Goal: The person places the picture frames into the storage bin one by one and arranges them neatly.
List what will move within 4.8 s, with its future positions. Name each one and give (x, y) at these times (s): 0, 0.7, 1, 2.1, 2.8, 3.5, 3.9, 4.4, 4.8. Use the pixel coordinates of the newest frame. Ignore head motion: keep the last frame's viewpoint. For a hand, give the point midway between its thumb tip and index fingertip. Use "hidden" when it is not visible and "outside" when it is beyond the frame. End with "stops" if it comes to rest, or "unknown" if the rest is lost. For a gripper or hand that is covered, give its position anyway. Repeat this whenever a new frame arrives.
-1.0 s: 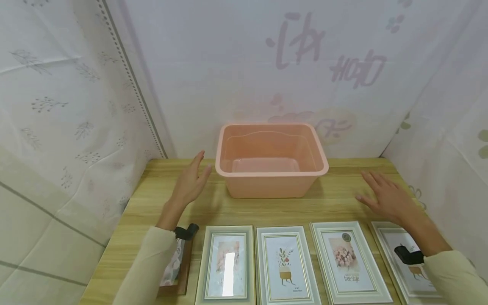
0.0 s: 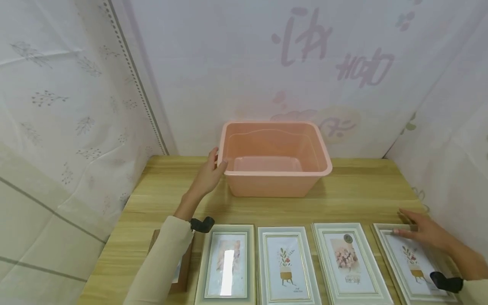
cream picture frame with potted plant print: (413, 263) (413, 258) (414, 255) (416, 223) (407, 204) (388, 181) (382, 165) (377, 139) (365, 119)
right hand: (395, 222) (405, 230) (407, 228) (422, 190) (416, 174) (406, 153) (410, 136) (408, 106) (404, 89)

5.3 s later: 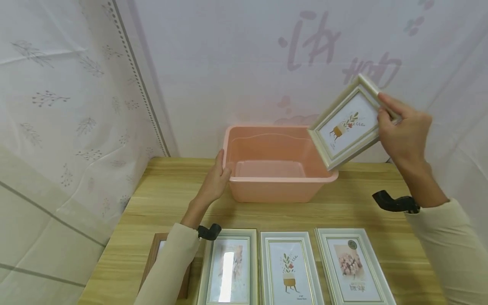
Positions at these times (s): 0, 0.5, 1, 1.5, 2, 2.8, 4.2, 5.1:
cream picture frame with potted plant print: (352, 125) (328, 138) (317, 148) (308, 154) (306, 155) (310, 157) (315, 157) (315, 157)
right hand: (381, 99) (348, 114) (326, 130) (313, 138) (311, 142) (314, 147) (340, 161) (343, 213)

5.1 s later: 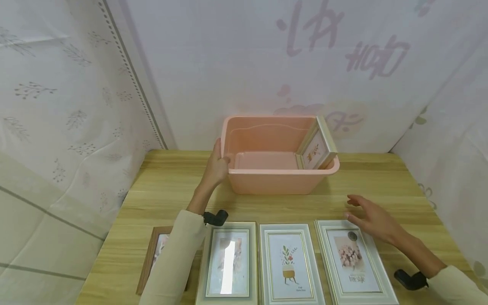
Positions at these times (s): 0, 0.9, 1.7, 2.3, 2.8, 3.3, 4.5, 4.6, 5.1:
white picture frame with pink flower photo: (353, 261) (353, 261) (352, 255) (352, 240) (355, 231) (358, 220) (349, 175) (348, 171) (343, 157)
right hand: (344, 206) (339, 228) (339, 224) (347, 205) (356, 199) (358, 184) (374, 144) (375, 141) (373, 127)

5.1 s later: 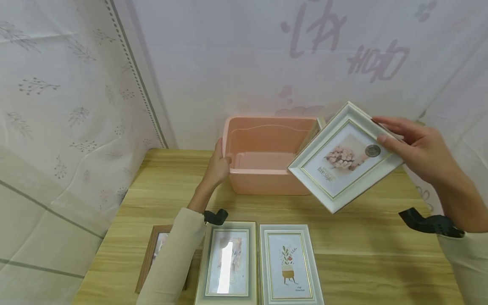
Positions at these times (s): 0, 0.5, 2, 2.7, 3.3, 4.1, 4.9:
white picture frame with pink flower photo: (345, 158) (340, 136) (319, 131) (312, 140) (307, 146) (301, 149) (305, 150)
right hand: (374, 130) (372, 110) (341, 110) (324, 123) (314, 130) (301, 140) (308, 141)

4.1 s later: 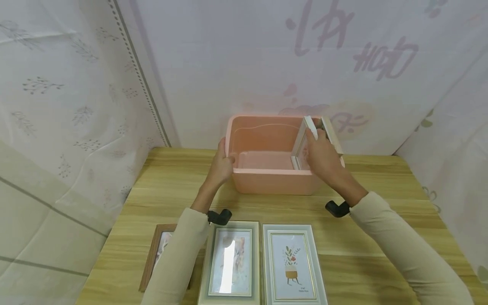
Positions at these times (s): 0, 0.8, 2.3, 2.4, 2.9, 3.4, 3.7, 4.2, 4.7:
right hand: (305, 138) (312, 139) (311, 147) (312, 149) (309, 163) (301, 183) (299, 191) (289, 207) (285, 225)

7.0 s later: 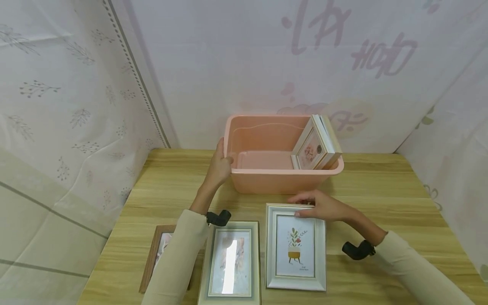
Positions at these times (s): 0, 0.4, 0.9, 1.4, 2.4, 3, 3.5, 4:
white picture frame with potted plant print: (296, 246) (297, 243) (298, 229) (304, 198) (319, 168) (320, 144) (322, 129) (320, 122)
right hand: (287, 211) (289, 211) (293, 198) (309, 171) (337, 140) (345, 119) (348, 103) (346, 95)

